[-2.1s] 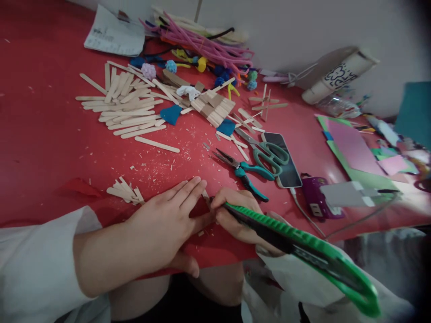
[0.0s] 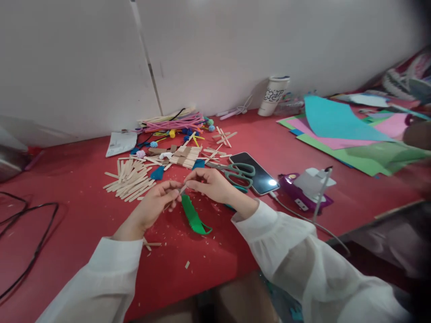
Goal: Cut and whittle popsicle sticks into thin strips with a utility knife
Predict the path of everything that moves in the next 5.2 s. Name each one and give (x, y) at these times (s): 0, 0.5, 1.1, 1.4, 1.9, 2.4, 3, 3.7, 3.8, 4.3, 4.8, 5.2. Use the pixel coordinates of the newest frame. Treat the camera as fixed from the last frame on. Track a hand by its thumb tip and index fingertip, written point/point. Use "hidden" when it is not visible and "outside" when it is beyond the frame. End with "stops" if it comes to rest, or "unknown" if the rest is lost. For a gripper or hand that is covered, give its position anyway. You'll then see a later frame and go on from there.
green utility knife: (192, 214) (192, 214) (192, 214) (192, 214) (192, 214) (190, 193) (187, 188) (186, 187) (185, 187) (185, 187) (189, 189) (203, 174)
wooden popsicle stick: (183, 188) (175, 183) (172, 187) (181, 186) (174, 175) (162, 171) (158, 173) (160, 179) (160, 177) (160, 176) (154, 168) (192, 198)
left hand: (183, 191)/(182, 189) (179, 185)/(181, 188) (169, 186)/(180, 187) (183, 192)/(183, 192) (173, 182)/(172, 185) (159, 178)/(159, 180) (153, 179)/(154, 179) (154, 181)/(160, 181) (154, 181)/(159, 180) (153, 181)/(156, 180) (154, 178)/(154, 184) (195, 204)/(189, 209)
right hand: (185, 183)/(186, 184) (203, 183)/(207, 181) (187, 193)/(187, 189) (183, 186)/(184, 190) (184, 195)/(186, 187) (192, 196)/(182, 188) (192, 195)/(183, 190) (191, 196)/(185, 190) (191, 196)/(184, 190) (190, 197)/(182, 189) (192, 199)/(181, 181) (191, 181)/(194, 179)

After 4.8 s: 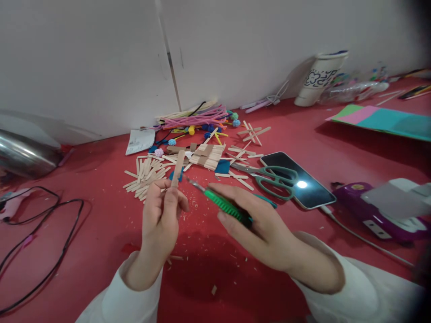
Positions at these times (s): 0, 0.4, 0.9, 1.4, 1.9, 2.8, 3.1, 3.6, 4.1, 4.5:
green utility knife: (222, 203) (242, 183) (239, 186) (237, 188) (217, 209) (218, 212) (220, 212) (224, 214) (218, 209) (220, 211)
wooden popsicle stick: (177, 171) (224, 212) (224, 216) (208, 199) (176, 180) (182, 182) (185, 183) (182, 182) (183, 181) (186, 183)
left hand: (177, 184)/(176, 191) (227, 220)/(218, 224) (228, 225)/(223, 230) (208, 206)/(208, 212) (181, 192)/(179, 194) (186, 196)/(184, 197) (185, 197)/(186, 195) (183, 192)/(185, 193) (184, 193)/(185, 192) (186, 195)/(188, 194)
right hand: (225, 214)/(211, 190) (224, 191)/(225, 187) (222, 193)/(223, 192) (223, 193)/(219, 194) (220, 217)/(208, 196) (222, 219)/(204, 191) (223, 218)/(204, 191) (216, 208)/(200, 188) (220, 213)/(202, 188) (219, 215)/(201, 191)

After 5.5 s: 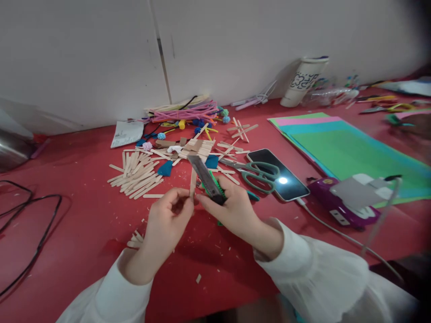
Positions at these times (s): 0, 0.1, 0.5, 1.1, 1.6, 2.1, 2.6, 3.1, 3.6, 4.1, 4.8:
green utility knife: (211, 185) (209, 186) (221, 177) (203, 201) (204, 201) (205, 205) (205, 206) (206, 206) (201, 200) (203, 201) (204, 207)
wooden popsicle stick: (193, 186) (194, 189) (196, 188) (167, 173) (172, 174) stops
left hand: (190, 200)/(192, 200) (192, 201)/(194, 202) (192, 203)/(194, 205) (166, 184)/(168, 185) (167, 186)/(170, 185) (170, 187)/(173, 190) (171, 189)/(173, 194) (169, 187)/(170, 192) (171, 184)/(173, 188) (171, 186)/(174, 188) (171, 187)/(173, 191)
right hand: (201, 195)/(211, 197) (200, 195)/(210, 199) (208, 184)/(220, 192) (201, 208)/(202, 208) (200, 208)/(202, 210) (200, 209)/(204, 211) (197, 210)/(204, 214) (192, 206)/(203, 212) (196, 206)/(200, 207) (198, 207)/(201, 207) (193, 210)/(206, 215)

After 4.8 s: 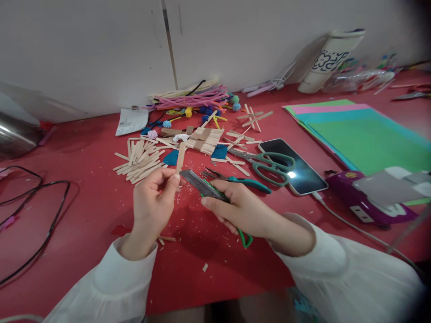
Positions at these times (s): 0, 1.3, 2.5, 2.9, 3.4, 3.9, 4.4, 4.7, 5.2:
green utility knife: (213, 197) (211, 194) (210, 171) (206, 175) (208, 177) (215, 176) (217, 175) (225, 168) (213, 160)
wooden popsicle stick: (180, 163) (181, 165) (193, 172) (194, 179) (202, 184) (203, 182) (201, 177) (208, 180) (193, 171)
left hand: (178, 176)/(179, 180) (178, 177)/(182, 181) (191, 181)/(192, 184) (191, 183)/(194, 184) (200, 186)/(200, 192) (201, 184)/(204, 189) (199, 182)/(201, 189) (202, 183)/(208, 187) (190, 179)/(193, 182)
right hand: (201, 200)/(214, 206) (205, 200)/(211, 201) (201, 179)/(209, 183) (202, 181)/(206, 185) (207, 184)/(210, 187) (210, 184)/(214, 186) (213, 188)/(213, 187) (218, 181)/(215, 179) (206, 171)/(214, 174)

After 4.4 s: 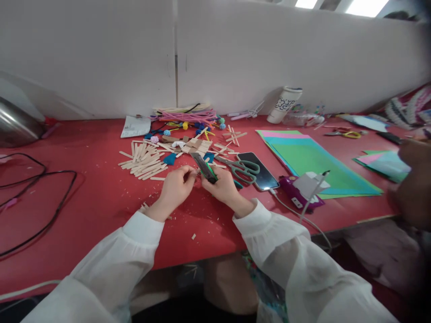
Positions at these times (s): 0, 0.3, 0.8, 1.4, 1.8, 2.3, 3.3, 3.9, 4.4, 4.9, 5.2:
green utility knife: (207, 170) (213, 166) (205, 159) (204, 161) (200, 172) (199, 174) (199, 181) (200, 179) (199, 174) stops
wooden popsicle stick: (196, 171) (201, 173) (191, 166) (178, 148) (175, 153) (176, 153) (179, 157) stops
left hand: (195, 174)/(195, 180) (197, 174)/(200, 178) (188, 171)/(189, 175) (179, 155)/(178, 159) (177, 160)/(175, 161) (178, 161)/(177, 162) (178, 165)/(178, 168) (178, 164)/(176, 164) stops
right hand: (204, 180)/(204, 179) (208, 174)/(206, 174) (200, 167)/(205, 169) (196, 168)/(197, 165) (196, 176)/(190, 157) (197, 177)/(188, 160) (198, 182)/(187, 165) (193, 178)/(184, 165) (195, 177)/(187, 160) stops

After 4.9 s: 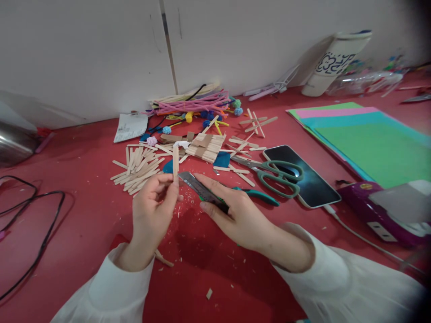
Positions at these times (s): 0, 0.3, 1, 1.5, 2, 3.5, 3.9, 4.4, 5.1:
left hand: (176, 183)/(176, 181) (179, 183)/(178, 179) (177, 181)/(175, 179) (177, 183)/(177, 184) (175, 181)/(173, 182) (177, 182)/(177, 186) (178, 185)/(180, 190) (175, 182)/(174, 186) (178, 184)/(178, 186)
right hand: (207, 202)/(192, 176) (207, 203)/(192, 175) (207, 203)/(192, 178) (207, 204)/(192, 178) (198, 206)/(186, 179) (208, 206)/(192, 179) (207, 207)/(192, 180) (200, 206)/(188, 180) (208, 206)/(193, 179)

